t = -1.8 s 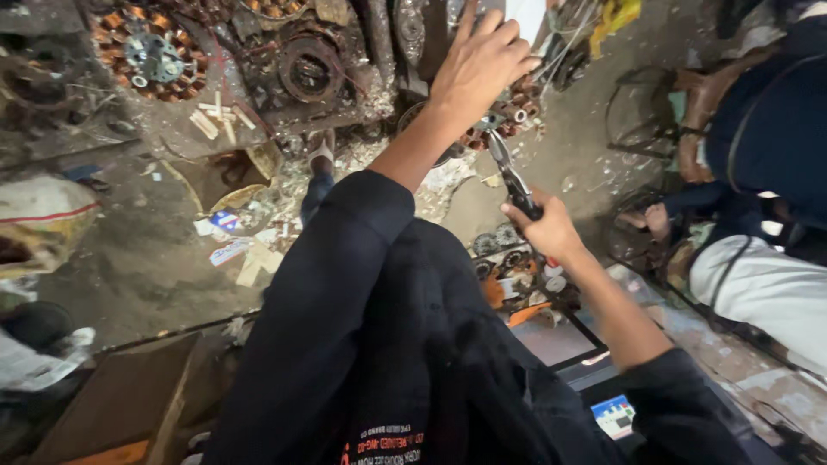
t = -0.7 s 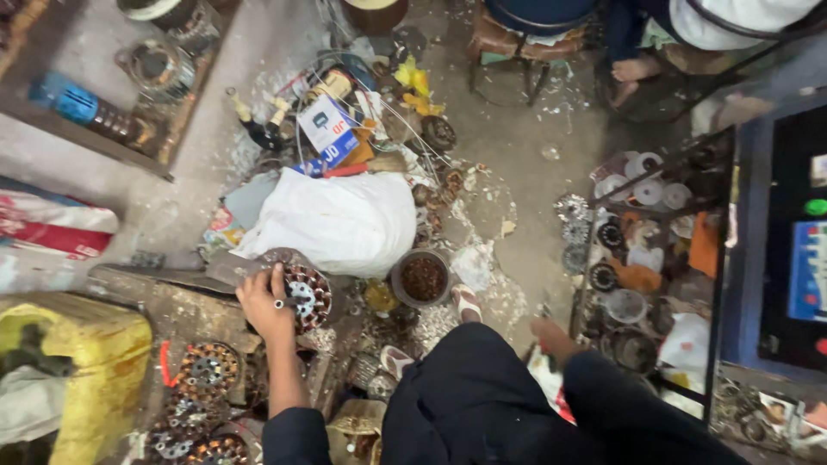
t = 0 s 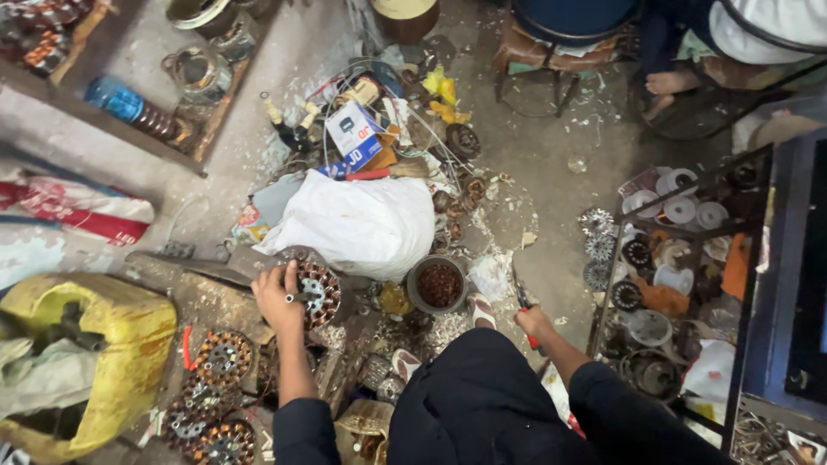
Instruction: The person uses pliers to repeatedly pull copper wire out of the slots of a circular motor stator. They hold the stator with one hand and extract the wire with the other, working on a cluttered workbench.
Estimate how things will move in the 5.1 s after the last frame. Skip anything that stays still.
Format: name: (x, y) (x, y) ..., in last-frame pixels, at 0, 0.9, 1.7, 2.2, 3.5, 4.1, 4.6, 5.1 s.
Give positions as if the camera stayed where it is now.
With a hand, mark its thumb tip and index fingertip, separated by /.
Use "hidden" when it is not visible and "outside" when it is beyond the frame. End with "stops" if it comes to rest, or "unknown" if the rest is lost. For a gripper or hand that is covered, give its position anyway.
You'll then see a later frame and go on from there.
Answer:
red and black handled cutting pliers: (525, 307) (501, 292) (394, 307) (375, 323) (379, 330) (374, 324) (377, 323) (373, 307)
circular motor stator with copper windings: (310, 293) (298, 273) (296, 271) (299, 274) (304, 285) (305, 277) (303, 281) (298, 273)
left hand: (293, 263)/(286, 268) (280, 245)/(276, 242) (277, 241)/(272, 242) (278, 243)/(274, 247) (277, 258)/(274, 260) (279, 247)/(273, 250) stops
right hand: (511, 315)/(521, 316) (501, 269)/(496, 275) (399, 326)/(393, 321) (380, 336)/(382, 343) (380, 344)/(378, 349) (377, 344)/(376, 342) (377, 343)/(375, 337) (377, 330)/(386, 324)

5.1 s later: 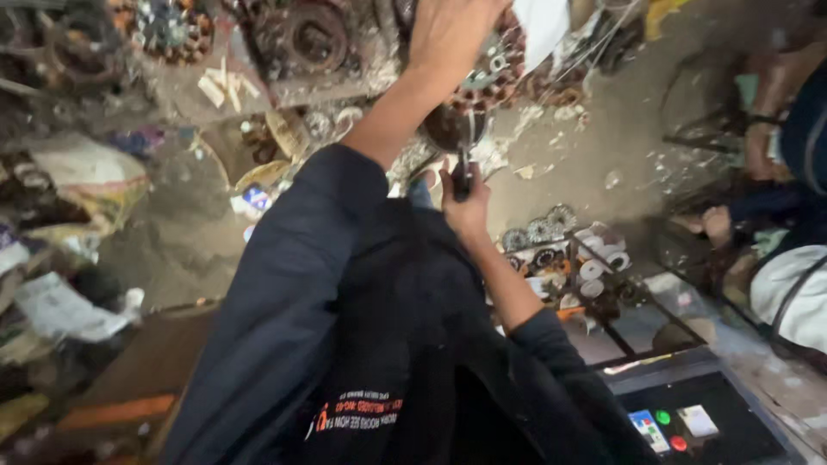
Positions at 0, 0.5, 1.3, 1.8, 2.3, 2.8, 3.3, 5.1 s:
red and black handled cutting pliers: (463, 165) (461, 180) (522, 288) (497, 324) (535, 286) (499, 212) (458, 184) (478, 171)
circular motor stator with copper windings: (481, 65) (474, 84) (455, 94) (456, 79) (431, 87) (440, 63) (447, 62) hidden
left hand: (511, 11)/(499, 10) (507, 24)/(490, 16) (481, 37)/(463, 31) (488, 26)/(466, 20) (454, 34)/(439, 13) outside (477, 1)/outside unknown
right hand: (443, 186)/(453, 190) (446, 195)/(456, 201) (529, 269)/(530, 271) (502, 300)/(493, 308) (530, 274)/(531, 275) (481, 229)/(484, 220) (442, 207)/(445, 192) (466, 195)/(469, 192)

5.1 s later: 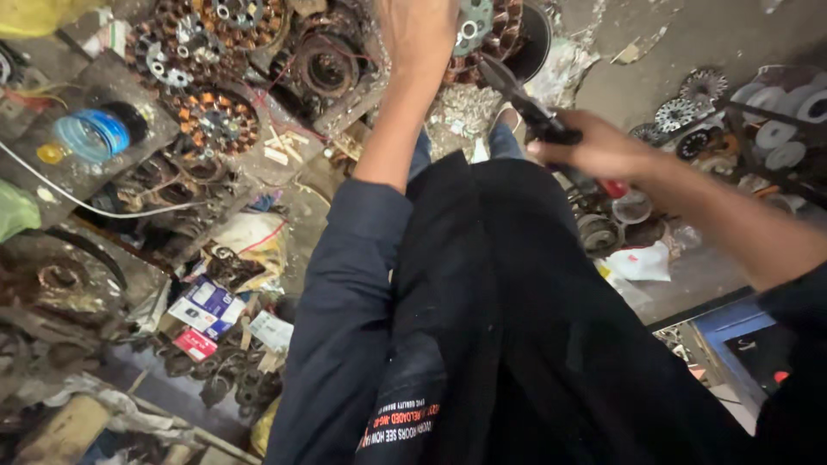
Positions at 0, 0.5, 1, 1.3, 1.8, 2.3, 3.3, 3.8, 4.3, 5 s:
red and black handled cutting pliers: (536, 116) (520, 145) (542, 121) (536, 141) (650, 227) (611, 255) (500, 175) (496, 164) (501, 158) (497, 139)
circular motor stator with copper windings: hidden hidden (496, 36) (473, 57) (457, 48) (446, 14) (444, 44) (445, 40) (438, 52) (452, 42)
right hand: (529, 149)/(537, 143) (510, 171)/(528, 158) (534, 159)/(558, 152) (544, 183)/(556, 164) (624, 214)/(618, 214) (621, 225)/(615, 225) (495, 199)/(492, 195) (496, 190)/(486, 182) (508, 177)/(504, 176) (494, 175)/(498, 171)

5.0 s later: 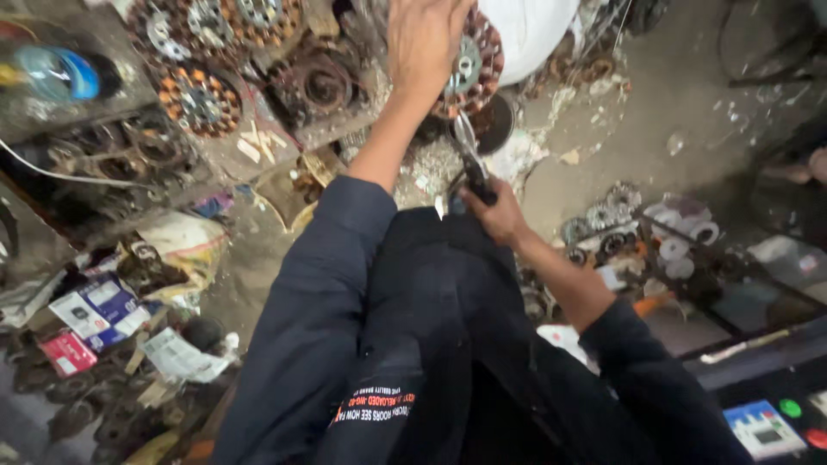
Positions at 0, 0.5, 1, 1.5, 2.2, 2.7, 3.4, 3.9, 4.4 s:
red and black handled cutting pliers: (473, 165) (477, 166) (479, 166) (520, 192) (538, 316) (554, 228) (485, 185) (492, 179) (492, 166)
circular motor stator with copper windings: (457, 65) (463, 72) (461, 74) (445, 79) (447, 73) (439, 68) (442, 65) (442, 70) (448, 74)
left hand: (469, 3)/(457, 3) (476, 7)/(462, 3) (474, 10)/(460, 9) (452, 14)/(440, 9) (454, 8)/(441, 7) (448, 1)/outside (454, 0)/outside (454, 4)/(441, 3) (448, 26)/(454, 13)
right hand: (464, 197)/(468, 195) (466, 191)/(475, 184) (468, 190)/(481, 187) (509, 223)/(524, 214) (531, 300)/(525, 305) (540, 232)/(558, 219) (474, 210)/(475, 196) (500, 194)/(487, 204) (488, 199)/(488, 198)

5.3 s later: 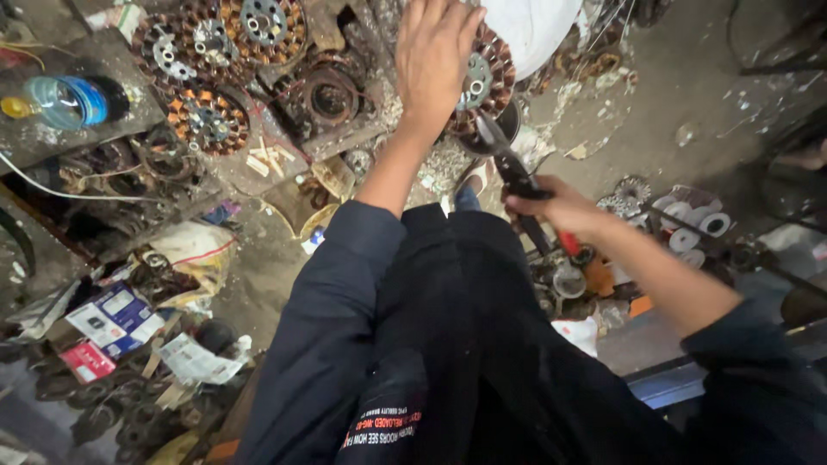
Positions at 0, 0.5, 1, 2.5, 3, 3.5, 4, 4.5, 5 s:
red and black handled cutting pliers: (516, 176) (503, 177) (506, 146) hidden (586, 287) (610, 258) (620, 244) (629, 195) (519, 173)
circular motor stator with copper windings: (468, 80) (459, 82) (470, 61) (492, 29) (467, 23) (455, 19) (453, 17) (434, 27) (455, 40)
left hand: (475, 14)/(463, 4) (474, 14)/(459, 12) (480, 1)/outside outside outside outside outside (412, 2)/outside outside
right hand: (507, 198)/(507, 197) (490, 195)/(498, 198) (495, 182)/(515, 169) (582, 257)/(590, 247) (584, 267)/(580, 273) (610, 240)/(606, 244) (623, 224)/(617, 228) (617, 190)/(624, 187) (517, 197)/(507, 190)

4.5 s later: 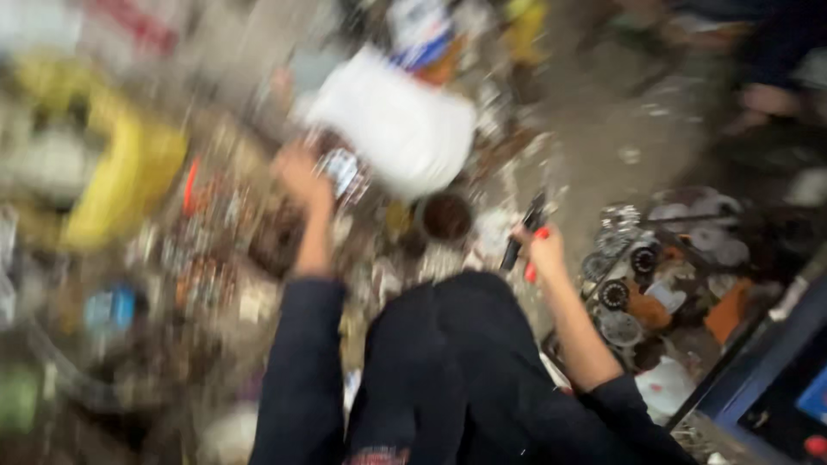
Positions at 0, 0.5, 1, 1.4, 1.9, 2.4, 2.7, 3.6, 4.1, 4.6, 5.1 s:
red and black handled cutting pliers: (529, 232) (418, 243) (399, 246) (400, 239) (413, 232) (412, 236) (404, 238) (405, 232) (402, 233) (406, 234) (443, 239)
left hand: (315, 163)/(309, 144) (326, 134)/(319, 136) stops
right hand: (517, 232)/(524, 228) (422, 260)/(418, 259) (405, 263)/(401, 266) (407, 259)/(399, 258) (413, 255)/(410, 257) (415, 254)/(414, 253) (404, 257)/(406, 256) (404, 257)/(413, 256) (407, 258)/(408, 250) (399, 248)/(411, 245) (442, 261)/(444, 246)

